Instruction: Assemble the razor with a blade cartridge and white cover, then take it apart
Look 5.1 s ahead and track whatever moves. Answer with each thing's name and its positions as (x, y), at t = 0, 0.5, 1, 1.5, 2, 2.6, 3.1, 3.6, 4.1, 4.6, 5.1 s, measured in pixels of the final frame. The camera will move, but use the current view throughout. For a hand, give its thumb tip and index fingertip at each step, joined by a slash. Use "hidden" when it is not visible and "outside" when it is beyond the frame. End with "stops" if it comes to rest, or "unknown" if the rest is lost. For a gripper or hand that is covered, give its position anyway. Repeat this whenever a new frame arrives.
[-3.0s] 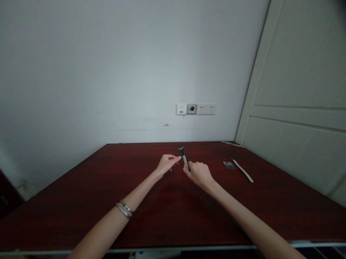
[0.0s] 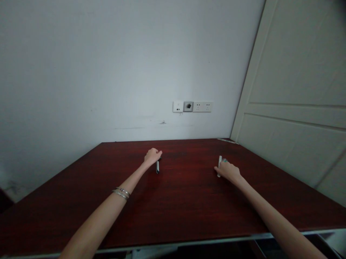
white toothbrush: (220, 166) (211, 160) (184, 162) (176, 164) (169, 167) stops
clear case of teal blade cartridges: (225, 160) (225, 160) (225, 160) (225, 160) (225, 160) (225, 160) (225, 160) (225, 160) (224, 161) (222, 160) (188, 159)
left hand: (161, 151)/(159, 157) (173, 154)/(172, 160) (183, 154)/(181, 162) (177, 157)/(176, 163) (156, 151)/(156, 157) (156, 156)/(155, 161) stops
right hand: (216, 167)/(221, 167) (209, 161)/(213, 166) (185, 166)/(187, 167) (178, 168)/(181, 170) (168, 169)/(172, 169) (167, 169)/(171, 168) (167, 169)/(170, 169) (199, 155)/(200, 154) (222, 164)/(222, 156) (220, 162)/(220, 154) (185, 163)/(185, 154)

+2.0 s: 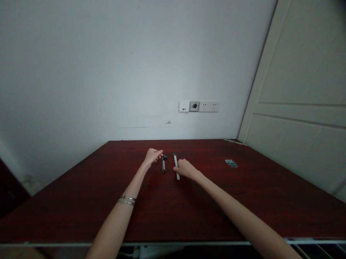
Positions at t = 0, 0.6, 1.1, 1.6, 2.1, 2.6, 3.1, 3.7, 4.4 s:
clear case of teal blade cartridges: (231, 163) (231, 163) (231, 163) (231, 163) (232, 163) (230, 161) (195, 159) (185, 161) (184, 162)
left hand: (162, 150)/(162, 156) (162, 155)/(161, 160) (162, 155)/(161, 160) (161, 153)/(161, 158) (162, 153)/(161, 158) (162, 153)/(161, 158) (162, 154)/(162, 158) (163, 155)/(162, 160) (165, 162)/(160, 166)
right hand: (175, 169)/(178, 169) (174, 168)/(177, 168) (174, 169)/(176, 168) (207, 155)/(207, 155) (230, 166)/(229, 157) (227, 164)/(227, 156) (191, 163)/(191, 154) (182, 166)/(183, 157) (185, 165)/(184, 156)

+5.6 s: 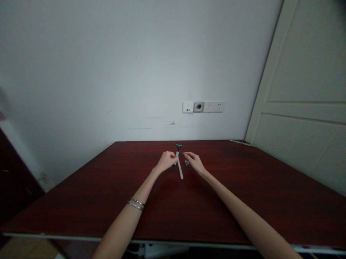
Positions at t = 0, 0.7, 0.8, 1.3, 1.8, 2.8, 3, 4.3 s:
gray and black razor handle: (177, 156) (185, 158) (184, 159) (184, 161) (183, 165) (187, 161) (188, 160) (187, 153)
razor blade cartridge: (179, 145) (185, 145) (184, 145) (181, 150) (179, 154) (177, 154) (172, 157) hidden
left hand: (177, 157)/(175, 162) (174, 152)/(176, 157) (170, 146)/(175, 151) (170, 145)/(180, 148) (172, 147)/(183, 150) (171, 149)/(179, 151) (168, 150)/(175, 153) (182, 160)/(184, 154)
right hand: (185, 155)/(183, 154) (185, 152)/(185, 155) (184, 152)/(184, 156) (184, 152)/(180, 162) (180, 156)/(180, 165) (185, 151)/(185, 162) (187, 150)/(186, 161) (186, 152)/(187, 150)

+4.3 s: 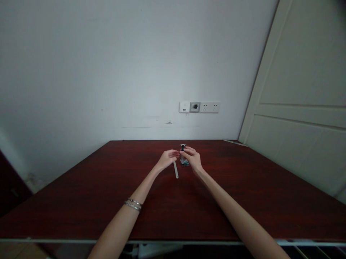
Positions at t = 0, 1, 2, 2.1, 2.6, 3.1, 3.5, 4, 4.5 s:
gray and black razor handle: (182, 153) (174, 150) (171, 152) (172, 152) (176, 158) (173, 158) stops
white toothbrush: (176, 168) (175, 168) (187, 156) (191, 153) (191, 147) (188, 148) (193, 148) (190, 149) (186, 148)
left hand: (177, 160)/(180, 154) (177, 152)/(177, 150) (175, 153)/(175, 152) (175, 155)/(175, 153) (177, 162)/(179, 159) (173, 161)/(176, 158) (171, 158)/(174, 156) stops
right hand: (181, 152)/(182, 150) (173, 168)/(177, 167) (186, 157)/(184, 157) (190, 155)/(187, 154) (200, 151)/(191, 146) (201, 151)/(189, 146) (204, 152)/(193, 147) (202, 152)/(192, 147) (199, 151)/(189, 147)

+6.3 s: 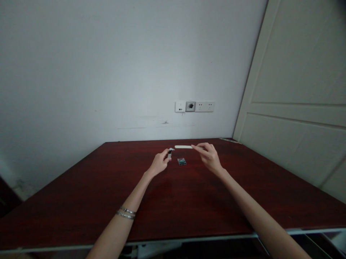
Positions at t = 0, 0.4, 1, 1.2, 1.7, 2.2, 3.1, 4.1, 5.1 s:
white toothbrush: (191, 147) (193, 149) (183, 152) (184, 151) (184, 151) (184, 152) (185, 153) (183, 145) (184, 149)
left hand: (170, 158)/(173, 156) (171, 158)/(172, 157) (177, 160)/(176, 157) (177, 161)/(176, 158) (177, 161)/(175, 158) (177, 162)/(176, 160) (174, 161)/(171, 159) stops
right hand: (202, 151)/(192, 146) (201, 153)/(193, 148) (189, 159)/(183, 151) (189, 157)/(184, 150) (190, 158)/(184, 151) (192, 159)/(184, 151) (191, 158)/(186, 151) (186, 148)/(183, 144) (186, 151)/(183, 147)

